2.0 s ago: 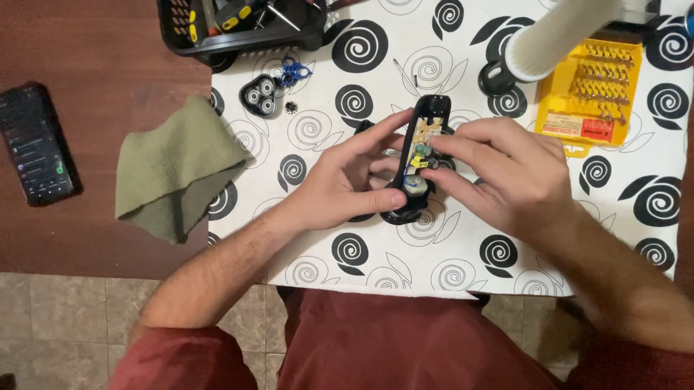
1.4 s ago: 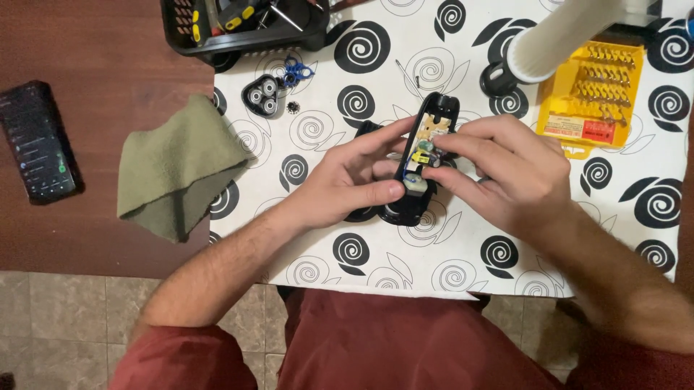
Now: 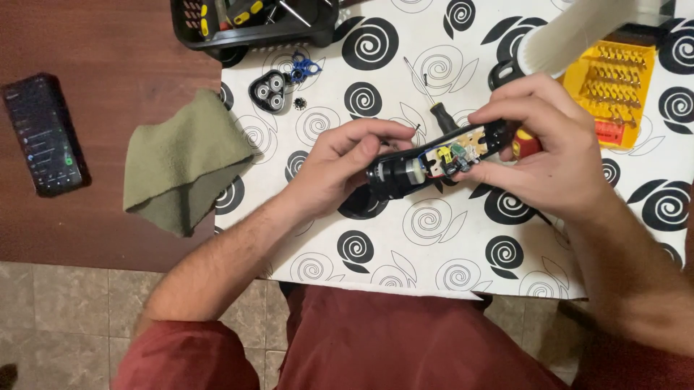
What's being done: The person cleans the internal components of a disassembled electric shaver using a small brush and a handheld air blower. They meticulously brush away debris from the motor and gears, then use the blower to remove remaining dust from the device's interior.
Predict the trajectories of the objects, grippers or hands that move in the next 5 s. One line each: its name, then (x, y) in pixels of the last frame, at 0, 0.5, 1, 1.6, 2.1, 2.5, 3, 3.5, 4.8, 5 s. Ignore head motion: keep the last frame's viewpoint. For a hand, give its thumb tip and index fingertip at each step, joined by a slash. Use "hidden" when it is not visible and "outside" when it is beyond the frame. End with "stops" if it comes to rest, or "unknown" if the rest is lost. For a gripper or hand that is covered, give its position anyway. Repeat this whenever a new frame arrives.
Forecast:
open black shaver body with circuit board: (439, 159) (440, 146) (437, 144) (442, 142) (453, 129) (444, 139) (433, 158) (434, 151) stops
black shaver casing cover: (360, 197) (360, 197) (360, 197) (360, 197) (376, 152) (340, 123) (322, 123) stops
red-handled screwdriver: (526, 144) (526, 144) (526, 144) (526, 144) (526, 144) (526, 144) (526, 144) (633, 120) (622, 106) (581, 113)
left hand: (379, 141)/(408, 134) (384, 186)/(396, 103) (401, 190)/(400, 114) (393, 192)/(395, 98) (389, 176)/(373, 115) (348, 146)/(334, 97) (405, 189)/(398, 129) (405, 178)/(403, 123) stops
right hand: (453, 170)/(476, 117) (457, 169)/(486, 112) (450, 166)/(460, 110) (457, 162)/(464, 113) (464, 153)/(479, 102) (459, 163)/(468, 111) (452, 197)/(448, 136) (608, 121)/(628, 70) (560, 114)/(606, 73) (556, 117)/(571, 102)

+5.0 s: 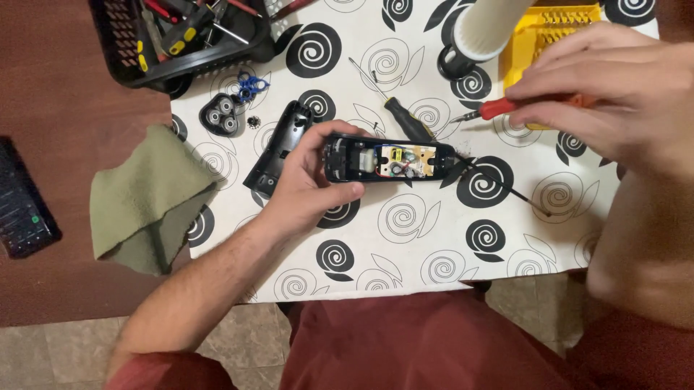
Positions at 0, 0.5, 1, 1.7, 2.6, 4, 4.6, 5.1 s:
open black shaver body with circuit board: (388, 159) (389, 161) (386, 160) (387, 160) (399, 174) (394, 157) stops
red-handled screwdriver: (515, 106) (492, 105) (524, 98) (501, 76) (484, 76) stops
thin black brush: (502, 184) (502, 184) (502, 184) (502, 184) (502, 184) (526, 130) (489, 180) (495, 182)
left hand: (364, 189)/(354, 134) (364, 190)/(355, 134) (363, 189)/(353, 134) (363, 188)/(355, 134) (385, 200)/(381, 150) (371, 186)/(361, 127) (376, 193)/(369, 131) (376, 189)/(367, 126)
right hand: (504, 106)/(514, 90) (474, 108)/(486, 96) (515, 102)/(512, 90) (489, 65)/(506, 66) (448, 69)/(498, 17) (560, 134)/(560, 144) (483, 179)/(473, 191) (492, 171)/(468, 192)

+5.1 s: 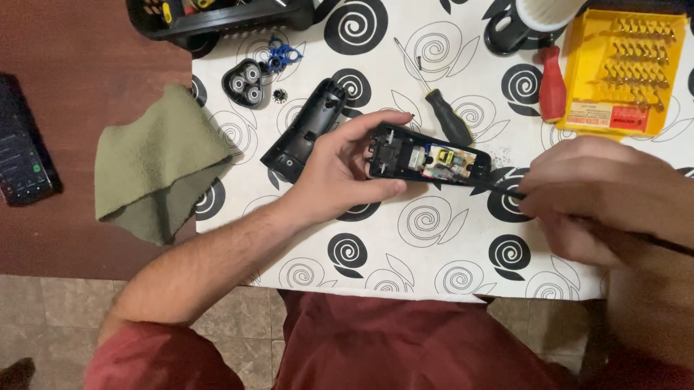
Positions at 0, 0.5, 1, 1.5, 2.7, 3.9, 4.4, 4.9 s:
open black shaver body with circuit board: (428, 158) (427, 158) (424, 158) (424, 162) (418, 163) (425, 169) (424, 170) (429, 176)
thin black brush: (569, 211) (575, 193) (541, 212) (565, 194) (547, 204) (562, 157) (569, 157) (566, 196)
left hand: (405, 188)/(407, 120) (409, 188)/(408, 122) (415, 194)/(416, 125) (417, 192)/(421, 127) (419, 199)/(418, 127) (413, 198)/(419, 132) (411, 197)/(415, 137) (407, 201)/(407, 142)
right hand: (552, 193)/(518, 210) (569, 183)/(519, 192) (542, 218)/(493, 212) (541, 185)/(506, 187) (542, 201)/(513, 206) (590, 161)/(564, 158) (588, 187)/(555, 182) (544, 186)/(518, 193)

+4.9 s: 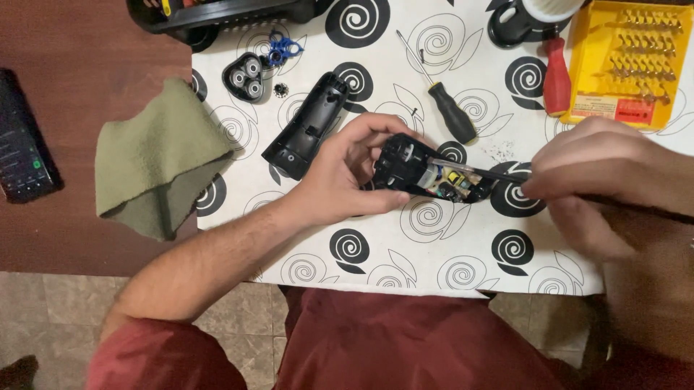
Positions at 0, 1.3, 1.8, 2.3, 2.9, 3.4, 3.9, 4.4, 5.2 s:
open black shaver body with circuit board: (430, 173) (416, 150) (413, 149) (407, 145) (408, 147) (411, 152) (416, 158) (421, 174) (411, 158)
thin black brush: (569, 193) (574, 180) (584, 189) (596, 196) (592, 200) (579, 212) (581, 213) (551, 200) (594, 223)
left hand: (408, 199)/(409, 139) (391, 167)/(383, 106) (386, 163)/(378, 98) (379, 155)/(374, 95) (381, 158)/(376, 96) (387, 163)/(386, 103) (393, 167)/(395, 109) (402, 185)/(409, 121) (390, 168)/(393, 107)
right hand: (547, 182)/(521, 190) (565, 173)/(516, 172) (541, 172)/(520, 181) (558, 194)/(537, 195) (553, 185)/(532, 200) (553, 232)/(512, 205) (533, 216)/(509, 206) (519, 190)/(491, 190) (524, 202)/(544, 235)

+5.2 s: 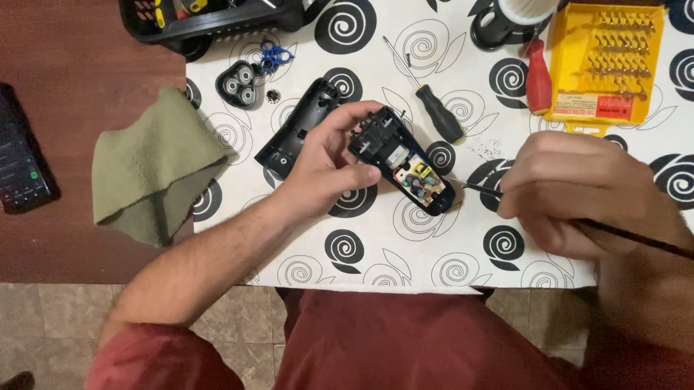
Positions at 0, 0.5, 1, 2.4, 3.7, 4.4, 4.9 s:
open black shaver body with circuit board: (401, 161) (396, 152) (395, 150) (406, 176) (403, 176) (402, 183) (397, 173)
thin black brush: (575, 218) (577, 223) (574, 201) (559, 144) (561, 156) (556, 162) (555, 175)
left hand: (381, 171)/(382, 112) (370, 162)/(373, 104) (370, 162)/(369, 102) (388, 181)/(394, 119) (388, 178)/(394, 117) (393, 191)/(410, 130) (388, 174)/(398, 116)
right hand: (507, 199)/(529, 232) (519, 189)/(528, 233) (515, 187)/(513, 211) (494, 141)/(510, 136) (491, 145)/(495, 143) (485, 140)/(488, 146) (475, 160)/(476, 165)

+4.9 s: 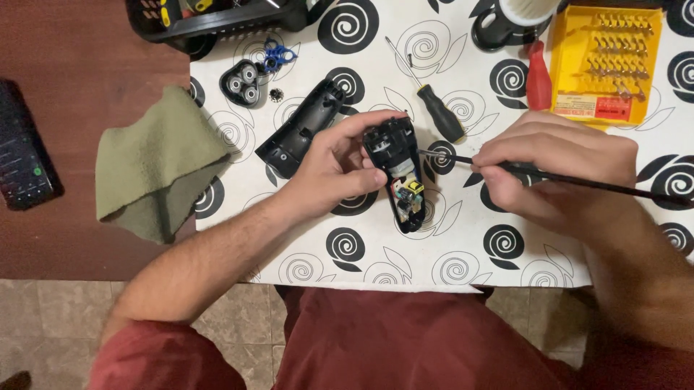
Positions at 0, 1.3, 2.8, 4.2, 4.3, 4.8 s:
open black shaver body with circuit board: (398, 173) (375, 135) (414, 175) (396, 148) (392, 141) (379, 125)
thin black brush: (555, 177) (539, 191) (550, 171) (541, 173) (541, 174) (528, 183)
left hand: (390, 175)/(400, 117) (354, 136)/(361, 84) (410, 186)/(416, 120) (382, 148)/(385, 92) (376, 141)/(378, 85) (358, 122)/(361, 72)
right hand: (476, 161)/(477, 166) (469, 181)/(474, 192) (478, 166)/(477, 164) (454, 183)/(456, 171) (453, 181)/(456, 173) (448, 193)/(447, 184)

